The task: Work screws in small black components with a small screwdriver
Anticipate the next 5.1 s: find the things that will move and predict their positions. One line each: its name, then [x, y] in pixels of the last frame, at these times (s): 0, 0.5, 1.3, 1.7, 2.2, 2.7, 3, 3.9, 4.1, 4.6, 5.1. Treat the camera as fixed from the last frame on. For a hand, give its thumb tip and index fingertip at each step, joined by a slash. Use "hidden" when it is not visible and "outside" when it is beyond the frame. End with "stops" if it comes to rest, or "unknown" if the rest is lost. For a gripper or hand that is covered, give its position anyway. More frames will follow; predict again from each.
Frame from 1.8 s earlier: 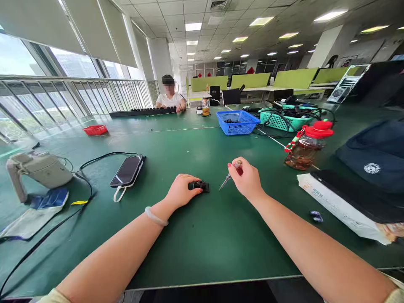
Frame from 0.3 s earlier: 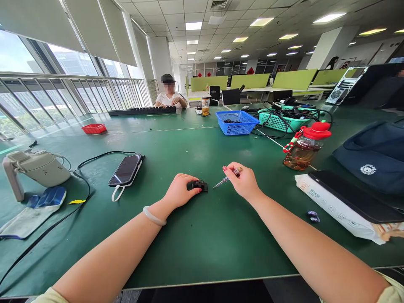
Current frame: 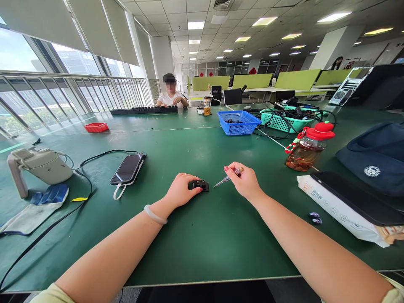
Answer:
small screwdriver: [227, 178] [227, 177] [227, 178] [227, 178] [226, 178] [226, 178] [226, 178] [221, 181] [221, 181] [219, 187] [221, 182]
right hand: [225, 167]/[230, 178] [224, 168]/[229, 178] [224, 168]/[230, 178] [224, 168]/[230, 178] [224, 169]/[229, 178] [224, 169]/[229, 178] [224, 168]/[229, 178] [220, 178]/[223, 183] [220, 179]/[222, 183] [221, 190]/[218, 192] [224, 183]/[220, 185]

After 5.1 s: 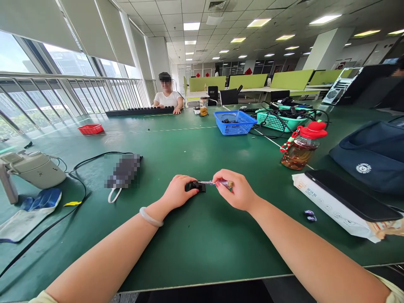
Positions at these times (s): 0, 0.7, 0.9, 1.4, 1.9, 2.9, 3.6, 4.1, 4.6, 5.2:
small screwdriver: [215, 183] [205, 199] [216, 175] [213, 181] [213, 182] [208, 192] [198, 207] [216, 176] [213, 179] [213, 178]
right hand: [218, 183]/[214, 186] [202, 200]/[202, 200] [220, 169]/[219, 174] [216, 180]/[215, 185] [215, 180]/[214, 186] [208, 193]/[206, 196] [197, 209]/[196, 210] [222, 170]/[220, 176] [215, 175]/[215, 181] [218, 176]/[217, 179]

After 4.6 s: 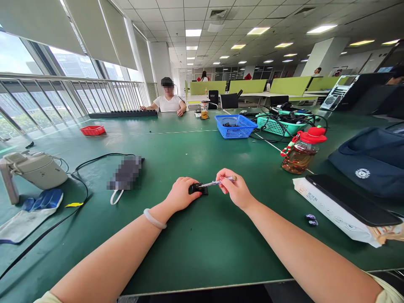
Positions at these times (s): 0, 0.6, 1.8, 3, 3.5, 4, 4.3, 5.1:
small screwdriver: [217, 182] [217, 180] [208, 203] [202, 207] stops
right hand: [219, 178]/[219, 183] [222, 179]/[221, 182] [207, 204]/[206, 206] [201, 206]/[202, 208] stops

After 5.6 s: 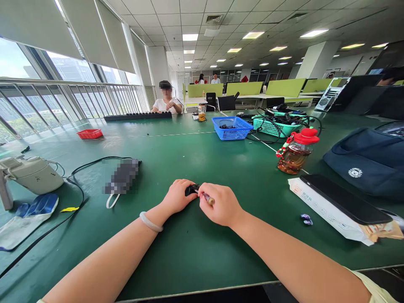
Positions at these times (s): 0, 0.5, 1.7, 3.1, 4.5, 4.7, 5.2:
small screwdriver: [205, 197] [217, 183] [209, 200] [214, 181] [218, 177] stops
left hand: [195, 193]/[196, 188] [196, 194]/[196, 188] [195, 194]/[196, 188] [200, 198]/[199, 191] stops
right hand: [204, 197]/[202, 200] [217, 173]/[220, 185] [203, 198]/[205, 203] [211, 180]/[211, 185] [220, 172]/[221, 163] [218, 173]/[218, 165] [213, 176]/[215, 168]

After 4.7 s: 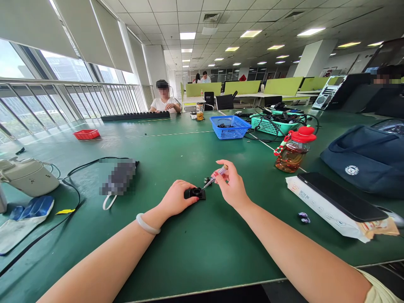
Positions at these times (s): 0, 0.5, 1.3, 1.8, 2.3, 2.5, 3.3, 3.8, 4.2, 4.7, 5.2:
small screwdriver: [215, 178] [214, 177] [213, 178] [216, 174] [205, 183] [205, 182] [213, 179] [215, 178] [211, 180] [225, 171] [218, 176]
left hand: [198, 198]/[198, 191] [199, 199]/[199, 190] [198, 200]/[200, 188] [198, 200]/[200, 189] [198, 200]/[200, 189] [198, 200]/[200, 189] [199, 199]/[200, 188] [199, 199]/[201, 187] [198, 194]/[200, 183] [189, 195]/[189, 187] [209, 200]/[210, 185]
right hand: [215, 172]/[216, 164] [210, 175]/[212, 168] [211, 176]/[213, 163] [219, 172]/[218, 159] [210, 182]/[199, 172] [210, 181]/[200, 170] [218, 175]/[212, 163] [218, 176]/[215, 164] [214, 178]/[211, 169] [231, 166]/[230, 158] [220, 173]/[218, 165]

